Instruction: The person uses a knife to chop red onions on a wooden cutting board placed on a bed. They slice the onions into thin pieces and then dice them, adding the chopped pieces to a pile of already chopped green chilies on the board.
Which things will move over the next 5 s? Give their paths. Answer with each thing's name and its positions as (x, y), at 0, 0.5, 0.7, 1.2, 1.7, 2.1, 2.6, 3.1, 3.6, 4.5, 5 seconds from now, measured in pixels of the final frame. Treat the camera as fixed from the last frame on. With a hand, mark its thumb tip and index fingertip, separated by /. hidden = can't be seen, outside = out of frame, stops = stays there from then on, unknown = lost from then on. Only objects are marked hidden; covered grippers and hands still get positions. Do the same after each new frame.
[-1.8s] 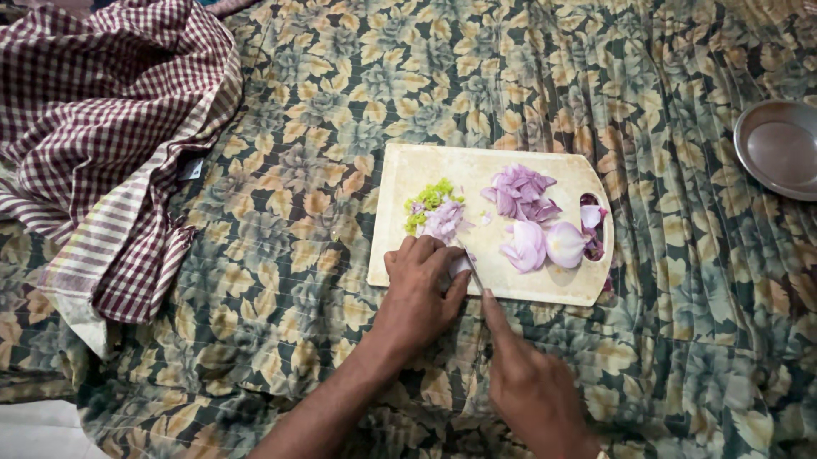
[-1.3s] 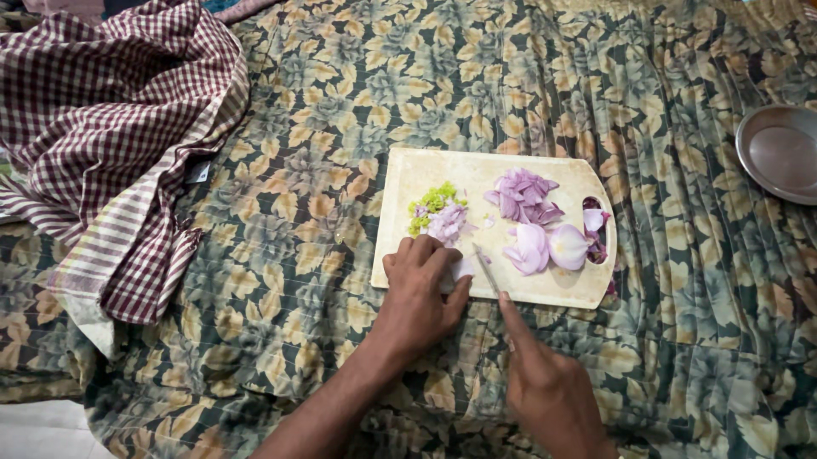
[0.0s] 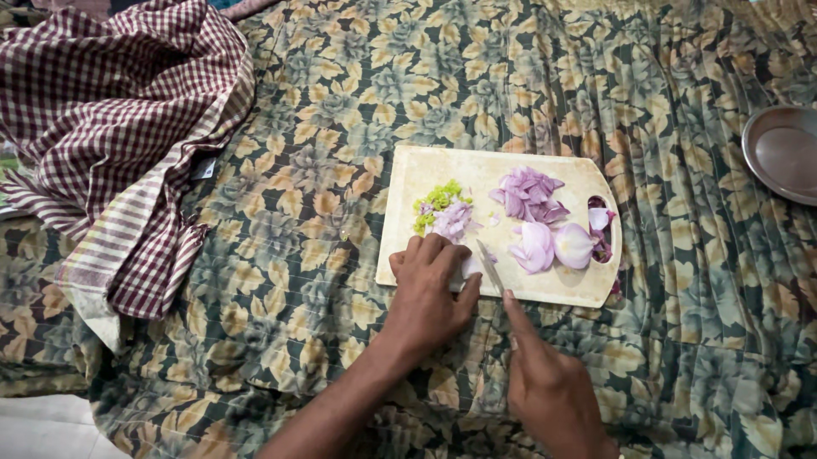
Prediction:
small knife with blue handle: (494, 274) (485, 278) (480, 275) (492, 276) (482, 284) (486, 283) (481, 284) (476, 279) (506, 278) (524, 253) (600, 242)
left hand: (477, 282)/(467, 255) (470, 281)/(463, 258) (471, 277)/(465, 257) (471, 281)/(463, 259) (468, 276)/(464, 262) (465, 276)/(463, 259) (464, 273)/(458, 262) (460, 267)/(456, 258) (477, 275)/(503, 269) (465, 232)/(473, 221) (464, 241)/(473, 234)
right hand: (515, 353)/(511, 292) (508, 361)/(502, 300) (502, 352)/(497, 293) (518, 356)/(512, 298) (503, 357)/(496, 302) (515, 360)/(503, 299) (503, 363)/(498, 303) (505, 354)/(494, 297) (557, 343)/(512, 281) (596, 333)/(543, 269) (632, 316)/(618, 258)

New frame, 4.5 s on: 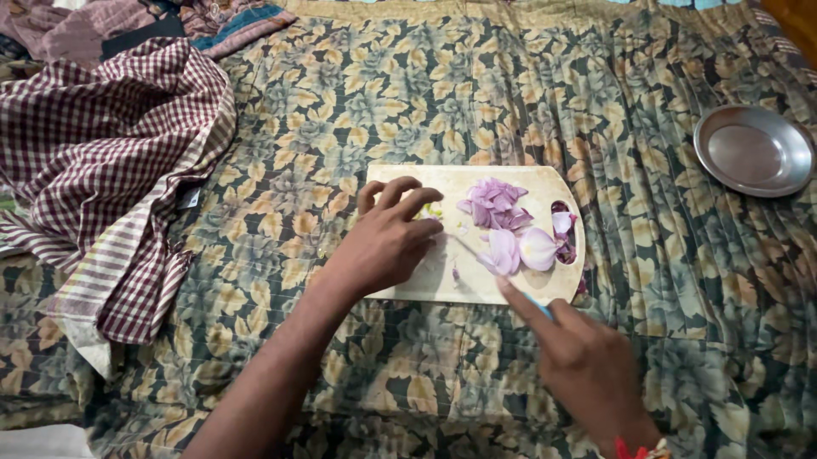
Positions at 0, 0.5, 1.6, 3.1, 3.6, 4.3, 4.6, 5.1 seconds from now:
small knife with blue handle: (486, 263) (554, 249) (544, 243) (488, 272) (480, 275) (473, 282) (471, 286) (459, 276)
pale purple onion wedge: (499, 255) (499, 255) (497, 253) (447, 264) (448, 267) (445, 263) (444, 263) (439, 267)
left hand: (431, 246)/(439, 235) (432, 255)/(440, 248) (484, 259)/(493, 236) (441, 284)/(434, 260) (436, 289)/(441, 269) (447, 275)/(441, 252) stops
right hand: (560, 337)/(502, 277) (589, 318)/(569, 263) (582, 314)/(567, 261) (524, 336)/(507, 283) (516, 335)/(495, 289) (505, 360)/(489, 311) (497, 361)/(486, 308) (484, 351)/(469, 294)

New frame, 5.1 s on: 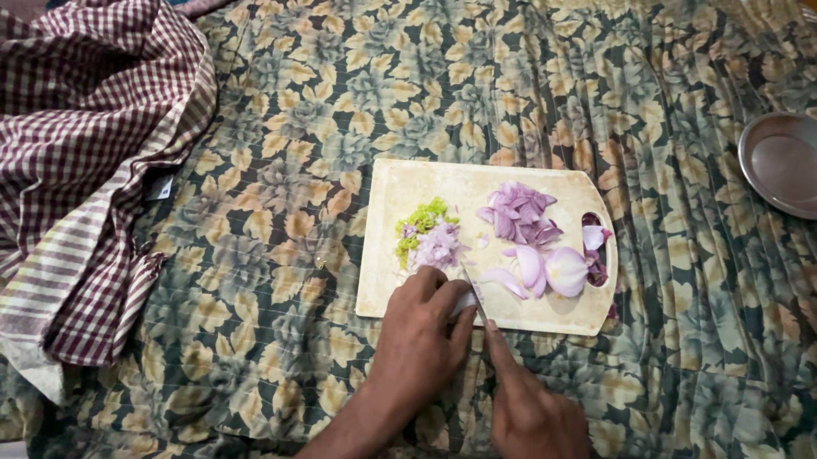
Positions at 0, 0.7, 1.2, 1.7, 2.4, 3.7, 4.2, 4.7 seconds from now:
left hand: (472, 312)/(468, 287) (468, 311)/(461, 284) (465, 311)/(461, 287) (466, 321)/(457, 289) (461, 312)/(458, 285) (458, 310)/(452, 286) (459, 310)/(450, 285) (457, 312)/(449, 295)
right hand: (507, 388)/(492, 326) (514, 402)/(500, 338) (510, 390)/(493, 327) (519, 396)/(509, 339) (506, 391)/(488, 329) (507, 396)/(488, 330) (508, 400)/(498, 342) (497, 401)/(483, 328)

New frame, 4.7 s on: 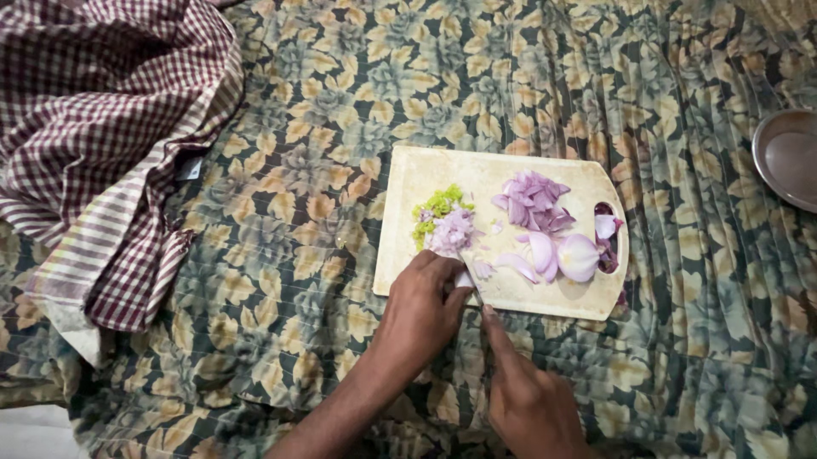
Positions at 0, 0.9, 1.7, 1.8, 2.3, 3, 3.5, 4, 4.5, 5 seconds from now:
small knife with blue handle: (476, 289) (483, 294) (491, 290) (489, 293) (482, 297) (486, 286) (482, 297) (478, 290) (507, 287) (569, 262)
left hand: (468, 289)/(460, 273) (469, 284)/(461, 265) (464, 287)/(460, 269) (463, 288)/(458, 273) (465, 284)/(459, 271) (461, 287)/(457, 276) (466, 284)/(460, 275) (459, 278)/(457, 271) (486, 287)/(511, 284) (507, 282)/(514, 264)
right hand: (503, 377)/(492, 307) (505, 372)/(499, 311) (516, 371)/(510, 316) (512, 372)/(510, 319) (498, 377)/(495, 321) (509, 371)/(504, 307) (506, 379)/(499, 322) (508, 371)/(493, 308) (555, 350)/(517, 290) (599, 330)/(583, 276)

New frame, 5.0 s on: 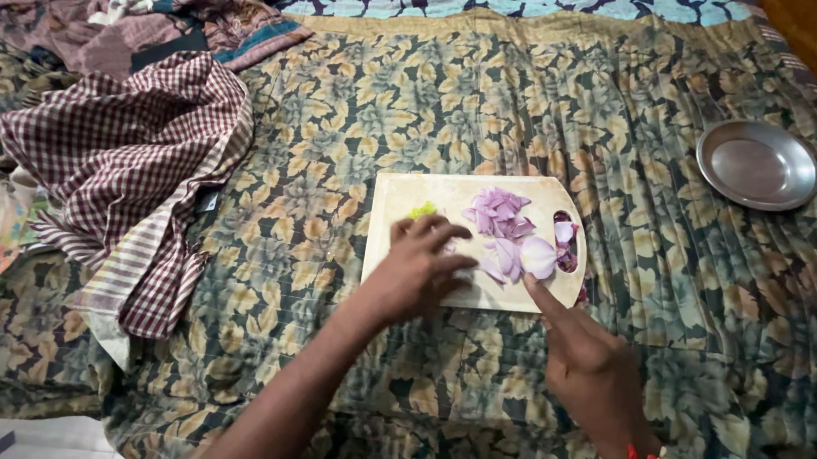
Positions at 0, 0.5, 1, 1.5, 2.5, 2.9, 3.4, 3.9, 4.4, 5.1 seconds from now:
small knife with blue handle: (522, 266) (527, 267) (524, 264) (523, 259) (484, 278) (494, 281) (484, 294) (473, 283) (469, 290) (487, 303)
curved purple onion slice: (490, 269) (490, 269) (490, 269) (486, 261) (462, 263) (464, 271) (460, 270) (459, 271) hidden hidden
left hand: (469, 288)/(475, 271) (444, 255)/(447, 249) (449, 255)/(458, 244) (485, 277)/(497, 262) (452, 279)/(450, 256) (459, 283)/(452, 270) (453, 282)/(451, 272) (450, 283)/(449, 273) (454, 285)/(454, 270) (450, 285)/(448, 275)
right hand: (556, 329)/(534, 278) (559, 328)/(540, 275) (557, 329)/(539, 274) (557, 326)/(540, 270) (517, 349)/(506, 297) (525, 345)/(512, 293) (514, 371)/(506, 321) (498, 361)/(485, 298) (491, 364)/(481, 301) (524, 388)/(508, 323)

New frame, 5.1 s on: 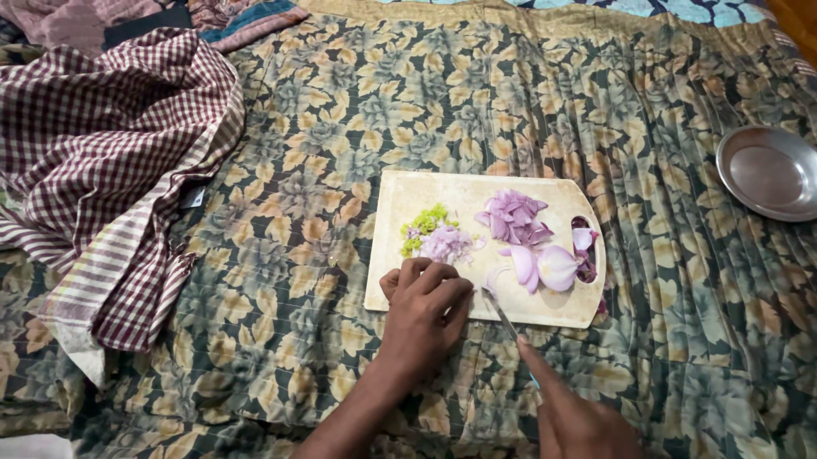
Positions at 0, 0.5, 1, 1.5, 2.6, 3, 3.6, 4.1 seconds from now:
small knife with blue handle: (503, 316) (482, 307) (481, 308) (482, 303) (471, 296) stops
left hand: (469, 299)/(468, 289) (464, 302)/(458, 284) (461, 294)/(457, 286) (457, 296)/(453, 288) (500, 369)/(450, 315) (511, 369)/(481, 325) (530, 354)/(482, 314) (518, 347)/(493, 317)
right hand: (542, 407)/(526, 338) (518, 395)/(499, 331) (527, 389)/(498, 325) (508, 385)/(500, 323) (509, 372)/(491, 309) (503, 370)/(484, 303) (511, 359)/(489, 297) (508, 363)/(487, 300)

